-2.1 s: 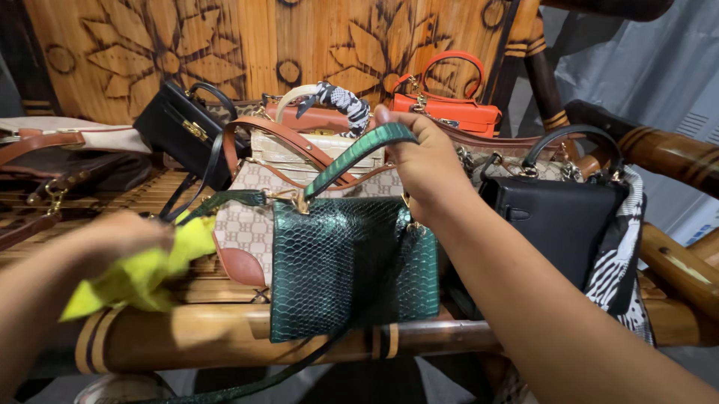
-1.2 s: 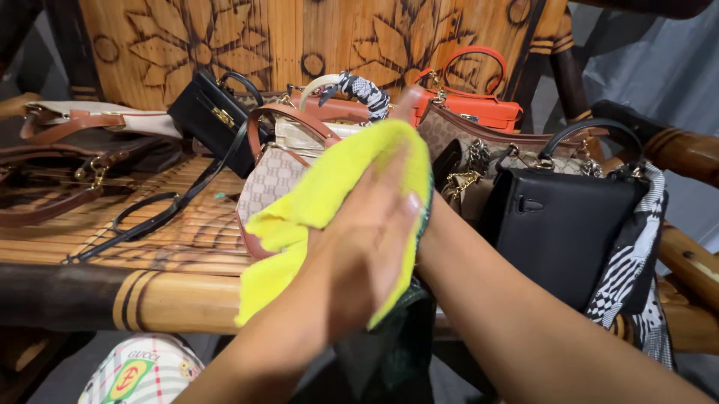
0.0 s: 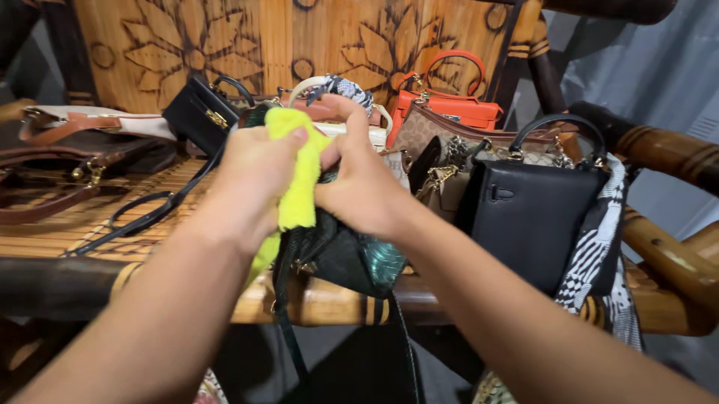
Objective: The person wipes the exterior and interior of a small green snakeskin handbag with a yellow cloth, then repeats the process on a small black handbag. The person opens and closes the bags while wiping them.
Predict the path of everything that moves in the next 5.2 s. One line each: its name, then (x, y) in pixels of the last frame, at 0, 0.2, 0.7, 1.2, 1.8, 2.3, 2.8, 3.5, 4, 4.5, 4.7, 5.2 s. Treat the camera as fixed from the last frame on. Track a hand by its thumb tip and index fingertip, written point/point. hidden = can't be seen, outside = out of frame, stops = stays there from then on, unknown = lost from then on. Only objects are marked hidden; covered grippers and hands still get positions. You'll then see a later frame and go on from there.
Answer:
green snakeskin handbag: (339, 249) (343, 251) (345, 225) (367, 249) (365, 215) (353, 238) (346, 234) (352, 237) (353, 235) (344, 224) (338, 218) (336, 171)
yellow cloth: (292, 180) (272, 178) (238, 139) (299, 216) (235, 216) (322, 205) (320, 198) (262, 189) (265, 193) (248, 205) (254, 251) (285, 198)
left hand: (301, 126)/(316, 125) (289, 115)/(306, 115) (217, 48)/(247, 53) (321, 155)/(342, 127) (200, 155)/(204, 145) (392, 233)/(399, 209) (377, 228)/(398, 232) (321, 189)/(312, 168) (306, 190)/(301, 176) (293, 195)/(287, 180) (285, 173)/(274, 173) (375, 191)/(365, 161)
right hand: (302, 192)/(326, 101) (300, 204)/(318, 126) (353, 122)/(351, 119) (337, 144)/(342, 160) (442, 117)/(444, 135) (419, 168)/(417, 184) (428, 170)/(420, 179) (435, 244)/(434, 219) (390, 223)/(389, 226) (393, 181)/(384, 196) (377, 169)/(367, 177) (384, 143)/(358, 147)

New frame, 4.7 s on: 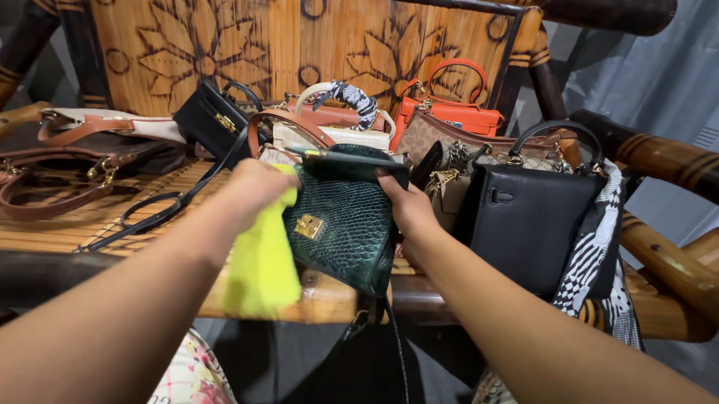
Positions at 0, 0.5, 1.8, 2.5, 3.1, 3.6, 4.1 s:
green snakeskin handbag: (343, 219) (342, 172) (331, 192) (314, 196) (301, 196) (324, 198) (301, 161)
yellow cloth: (261, 249) (292, 198) (330, 210) (310, 241) (387, 186) (350, 197) (257, 192)
left hand: (292, 174)/(282, 174) (379, 192)/(371, 163) (375, 212)/(361, 177) (365, 201)/(350, 168) (364, 67)/(331, 64) (358, 155)/(349, 147) (300, 238)/(305, 226)
right hand: (382, 171)/(372, 179) (389, 146)/(364, 149) (393, 156)/(370, 174) (369, 147)/(341, 150) (368, 160)/(354, 152) (373, 140)/(354, 155) (326, 115)/(311, 115)

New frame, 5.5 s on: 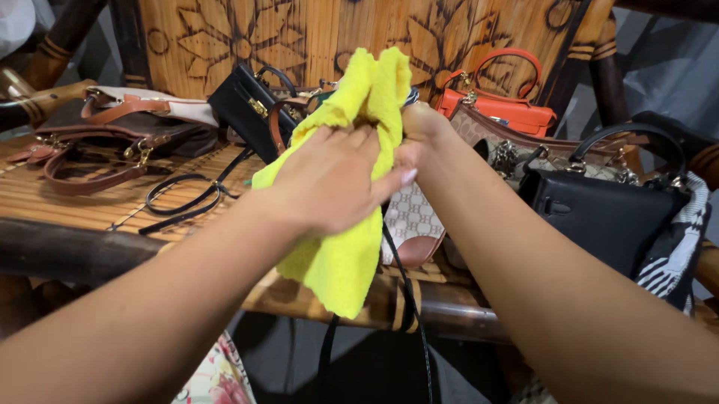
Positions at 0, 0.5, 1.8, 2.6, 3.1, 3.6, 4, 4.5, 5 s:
green snakeskin handbag: (331, 146) (357, 127) (407, 200) (390, 166) (361, 168) (384, 166) (372, 168) (293, 154) (345, 151)
yellow cloth: (343, 191) (339, 204) (287, 206) (295, 165) (321, 274) (339, 268) (345, 271) (323, 301) hidden
left hand: (406, 181)/(375, 140) (306, 128)/(315, 141) (335, 155)/(344, 161) (315, 150)/(327, 154) (360, 140)/(372, 169) (359, 210)/(340, 186) (354, 186)/(347, 176) (317, 122)/(329, 135) (267, 33)/(264, 65)
right hand: (378, 91)/(352, 97) (389, 106)/(374, 107) (469, 147)/(432, 161) (469, 135)/(471, 141) (397, 130)/(412, 128) (469, 111)/(455, 109) (425, 132)/(426, 117) (328, 209)/(346, 123) (464, 56)/(428, 73)

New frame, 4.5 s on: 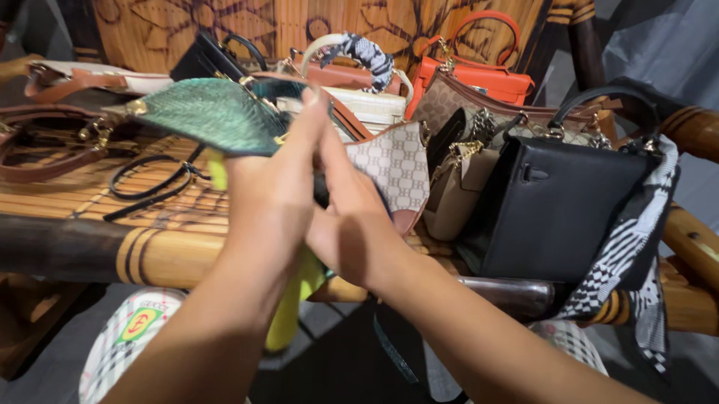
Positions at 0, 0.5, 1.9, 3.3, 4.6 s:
green snakeskin handbag: (247, 135) (307, 130) (368, 199) (377, 130) (371, 161)
yellow cloth: (290, 292) hidden (309, 216) (332, 194) (286, 223)
left hand: (270, 97)/(289, 112) outside/(209, 32) (345, 214)/(333, 191) (322, 163)/(360, 167) (326, 165)/(311, 186)
right hand: (291, 194)/(305, 98) (428, 16)/(394, 40) (451, 148)/(417, 165) (482, 78)/(457, 66) (462, 100)/(426, 120)

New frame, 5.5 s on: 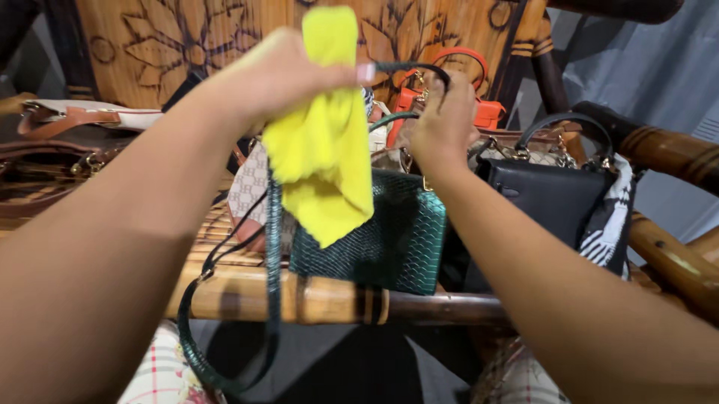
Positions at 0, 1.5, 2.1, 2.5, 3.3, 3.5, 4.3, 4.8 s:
green snakeskin handbag: (376, 236) (381, 237) (384, 235) (381, 237) (359, 241) (353, 246) (364, 202) (326, 201)
yellow cloth: (324, 140) (248, 114) (298, 130) (261, 143) (192, 251) stops
left hand: (359, 72)/(340, 85) (262, 110)/(241, 89) (291, 126)/(283, 87) (252, 122)/(247, 155) (334, 166)/(329, 171) (321, 227)/(325, 184) (325, 199)/(316, 164) (289, 204)/(270, 189)
right hand: (435, 80)/(441, 77) (350, 122)/(383, 6) (405, 67)/(423, 106) (461, 111)/(463, 138) (440, 171)/(441, 154) (406, 165)/(405, 151) (579, 129)/(553, 137) (465, 87)/(446, 38)

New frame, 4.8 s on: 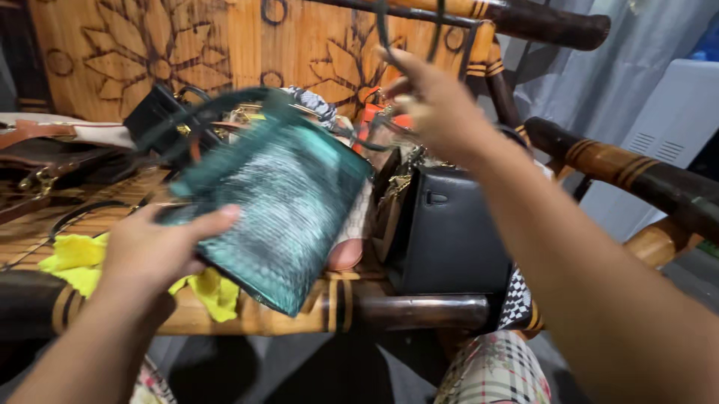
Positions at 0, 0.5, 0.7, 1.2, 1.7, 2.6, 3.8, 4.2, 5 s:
green snakeskin handbag: (275, 213) (191, 236) (195, 222) (289, 271) (292, 265) (312, 253) (308, 242) (312, 237) (301, 236)
left hand: (237, 216)/(220, 203) (160, 215)/(165, 225) (237, 208)/(241, 213) (218, 190)/(218, 225) (193, 137)/(163, 105) (95, 76)/(104, 85) (264, 191)/(244, 182) (254, 188)/(257, 192) (226, 181)/(230, 166)
right hand: (401, 108)/(382, 66) (209, 241)/(197, 220) (228, 292)/(217, 196) (337, 264)/(323, 243) (342, 258)/(325, 233) (367, 214)/(358, 192) (376, 203)/(370, 201) (347, 210)/(367, 196) (381, 202)/(386, 175)

